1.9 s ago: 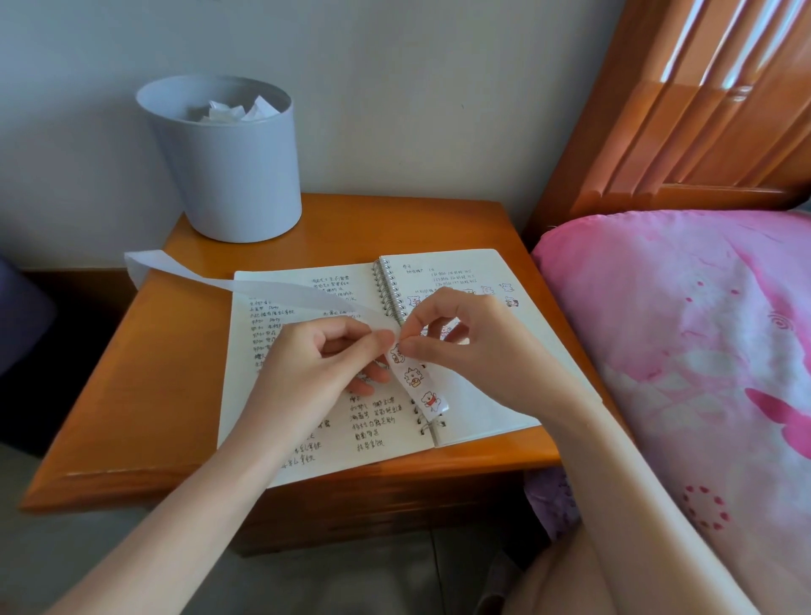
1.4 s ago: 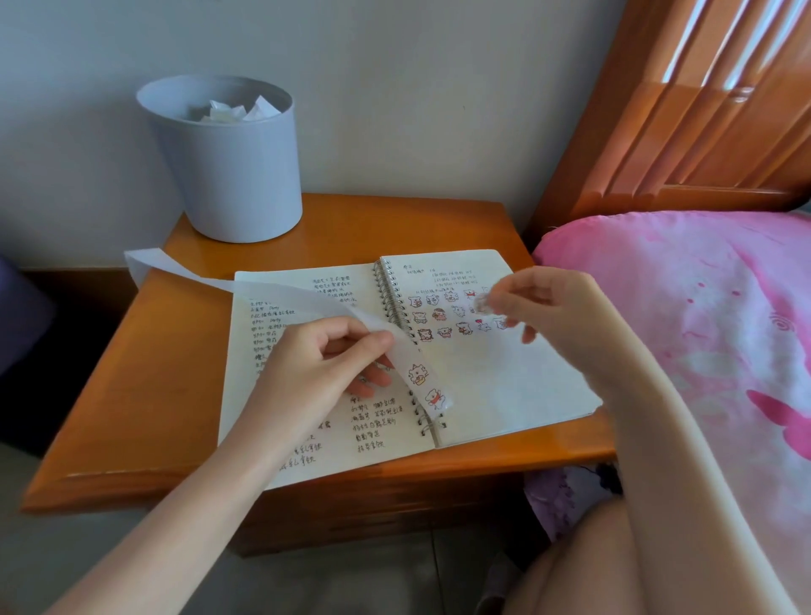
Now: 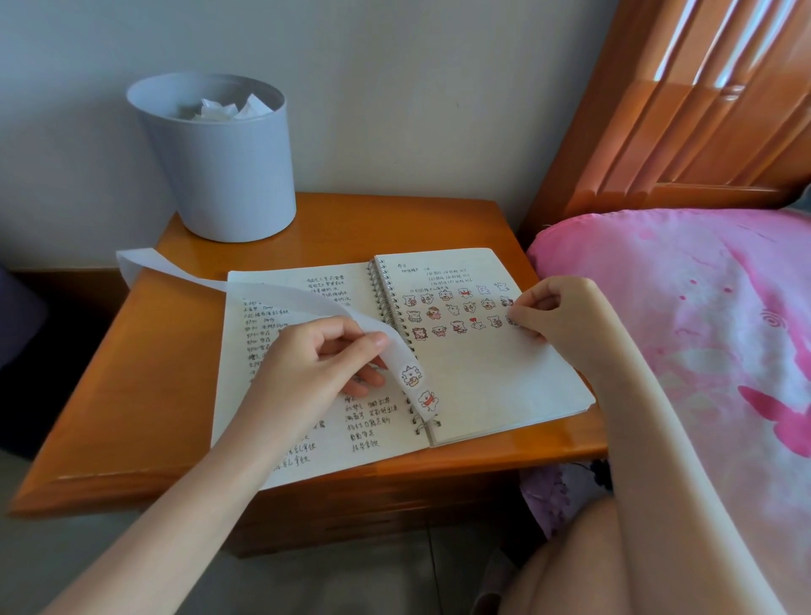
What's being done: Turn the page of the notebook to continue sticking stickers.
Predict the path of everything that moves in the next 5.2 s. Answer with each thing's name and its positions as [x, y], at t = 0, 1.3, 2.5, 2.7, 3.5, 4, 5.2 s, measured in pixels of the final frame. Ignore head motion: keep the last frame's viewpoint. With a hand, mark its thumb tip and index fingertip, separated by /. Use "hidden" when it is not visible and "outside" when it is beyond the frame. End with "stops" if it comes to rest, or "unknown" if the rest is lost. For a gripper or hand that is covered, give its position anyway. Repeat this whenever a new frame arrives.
long white sticker backing strip: [298, 299] [287, 286] [277, 292] stops
small red cartoon sticker: [411, 375] [401, 359] [397, 352] [396, 351] [536, 301] [531, 315] [529, 314]
small red cartoon sticker: [427, 399] [420, 381] [411, 376] stops
left hand: [382, 336]/[391, 344] [371, 320]/[381, 333] [390, 330]/[396, 339] [387, 327]/[393, 339] [382, 335]/[391, 345] stops
right hand: [508, 307]/[509, 307] [397, 346]/[397, 330] [396, 345]/[396, 338] [394, 340]/[397, 336] [540, 295]/[538, 299] [533, 305]/[529, 311] [523, 295]/[527, 305]

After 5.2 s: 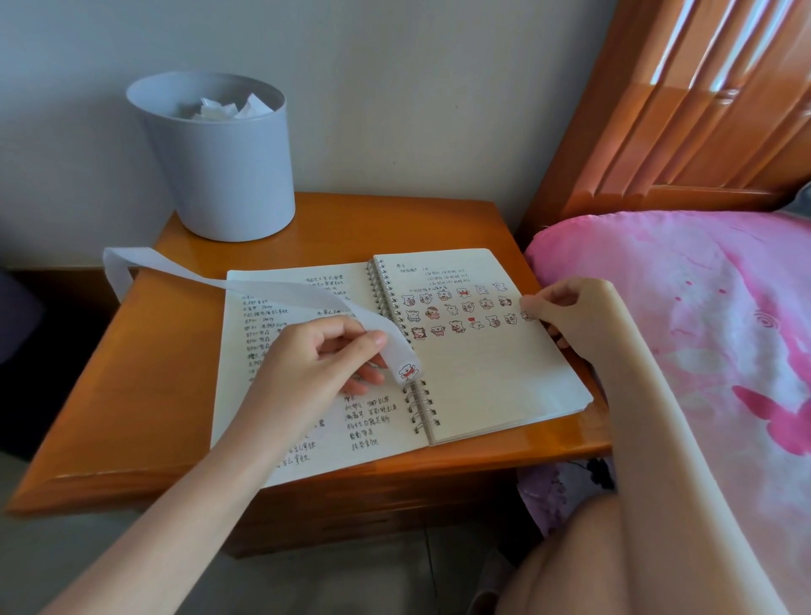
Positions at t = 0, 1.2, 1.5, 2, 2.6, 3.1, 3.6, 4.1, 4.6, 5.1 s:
long white sticker backing strip: [276, 290] [263, 285] [261, 288] [259, 285] [256, 293] [257, 290] [258, 287] [263, 291] stops
small red cartoon sticker: [408, 372] [400, 352] [397, 351] [394, 341] [392, 343] [393, 344] [404, 330] [430, 348] [427, 350] [425, 352]
left hand: [382, 336]/[391, 345] [369, 315]/[385, 334] [389, 329]/[392, 342] [383, 324]/[392, 339] [384, 325]/[394, 338] [387, 328]/[392, 344] [381, 321]/[390, 341] stops
right hand: [521, 295]/[525, 305] [398, 347]/[393, 332] [397, 346]/[395, 330] [394, 339]/[394, 324] [392, 339]/[393, 330] [392, 341]/[392, 332] [404, 326]/[408, 324] [425, 333]/[429, 341] [423, 337]/[427, 341] [421, 339]/[426, 342]

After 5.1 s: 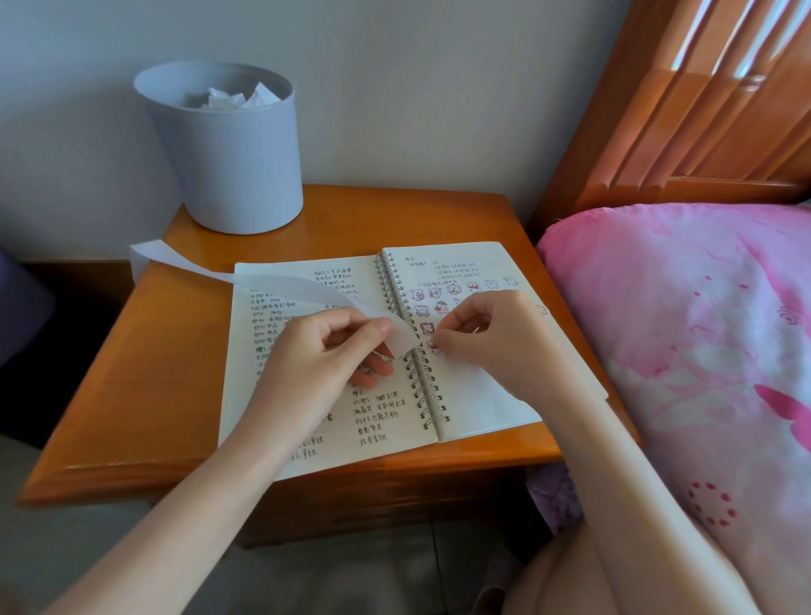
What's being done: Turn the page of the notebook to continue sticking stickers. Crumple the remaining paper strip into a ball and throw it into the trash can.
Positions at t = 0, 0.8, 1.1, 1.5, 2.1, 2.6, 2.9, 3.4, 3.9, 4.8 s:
long white sticker backing strip: [271, 284] [266, 285] [236, 298] [305, 292] [309, 259] [330, 256] [380, 151] [396, 156] [356, 230] [312, 253]
left hand: [386, 319]/[398, 334] [390, 318]/[398, 334] [372, 312]/[380, 326] [269, 296]/[273, 263] [346, 215]/[333, 207] [329, 191]/[358, 186] [374, 62]/[407, 50] [415, 62]/[439, 48] [338, 195]/[376, 189] [201, 109]/[234, 95]
right hand: [430, 333]/[435, 337] [387, 313]/[380, 295] [394, 305]/[385, 291] [451, 265]/[447, 264] [335, 270]/[333, 261] [361, 269]/[369, 248] [306, 284]/[301, 239] [325, 248]/[321, 240] [403, 219]/[409, 206] [381, 294]/[367, 280]

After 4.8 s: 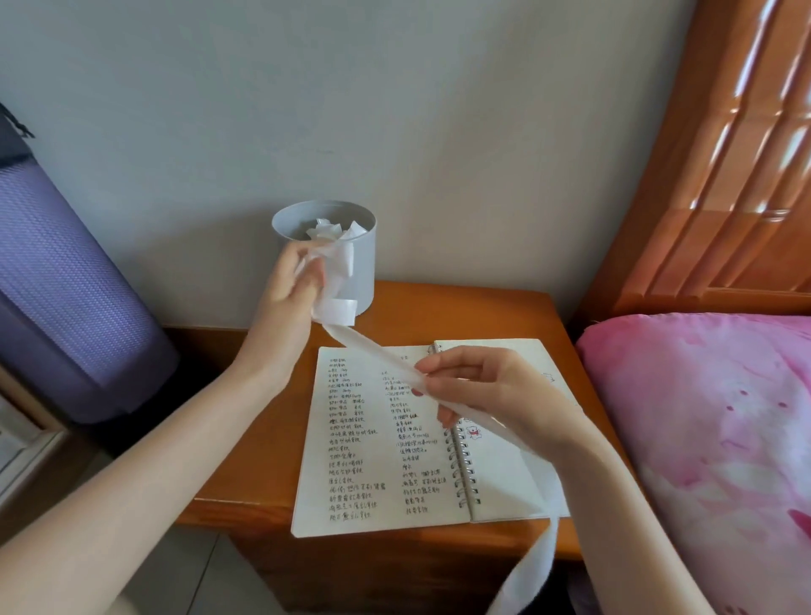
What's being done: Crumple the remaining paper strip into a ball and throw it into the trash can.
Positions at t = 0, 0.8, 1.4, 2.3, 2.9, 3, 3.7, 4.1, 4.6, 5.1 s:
long white sticker backing strip: [380, 355] [425, 385] [382, 354] [375, 361] [403, 360] [405, 366] [385, 375] [386, 379] [375, 376] [379, 366]
left hand: [319, 257]/[341, 251] [406, 324]/[407, 315] [359, 315]/[364, 297] [358, 319]/[377, 309] [403, 330]/[416, 351] [399, 330]/[411, 348] [382, 352]/[404, 343] [395, 347]/[395, 344] [380, 363]/[399, 339] [369, 346]/[400, 346]
right hand: [428, 390]/[418, 377] [426, 341]/[408, 320] [426, 379]/[419, 366] [392, 422]/[394, 415] [404, 367]/[402, 359] [400, 366]/[397, 356] [388, 370]/[382, 362] [384, 373]/[399, 363] [387, 373]/[389, 374] [396, 373]/[393, 355]

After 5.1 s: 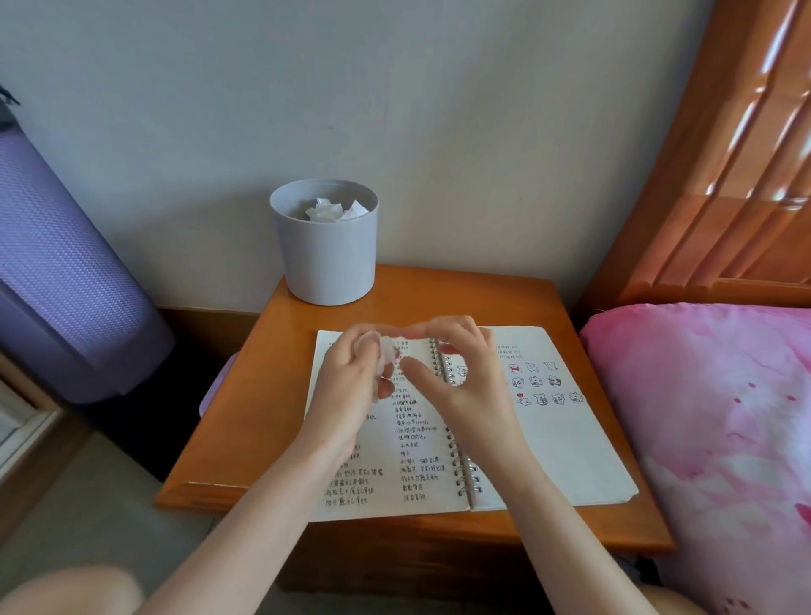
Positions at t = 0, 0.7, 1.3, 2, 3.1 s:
long white sticker backing strip: [380, 351] [379, 354] [378, 357] hidden [329, 200]
left hand: [370, 330]/[402, 330] [366, 307]/[389, 332] [373, 319]/[400, 342] [359, 293]/[343, 356] [337, 165]/[323, 159]
right hand: [397, 359]/[395, 340] [365, 382]/[368, 344] [373, 368]/[385, 366] [396, 349]/[393, 342] [405, 348]/[400, 341]

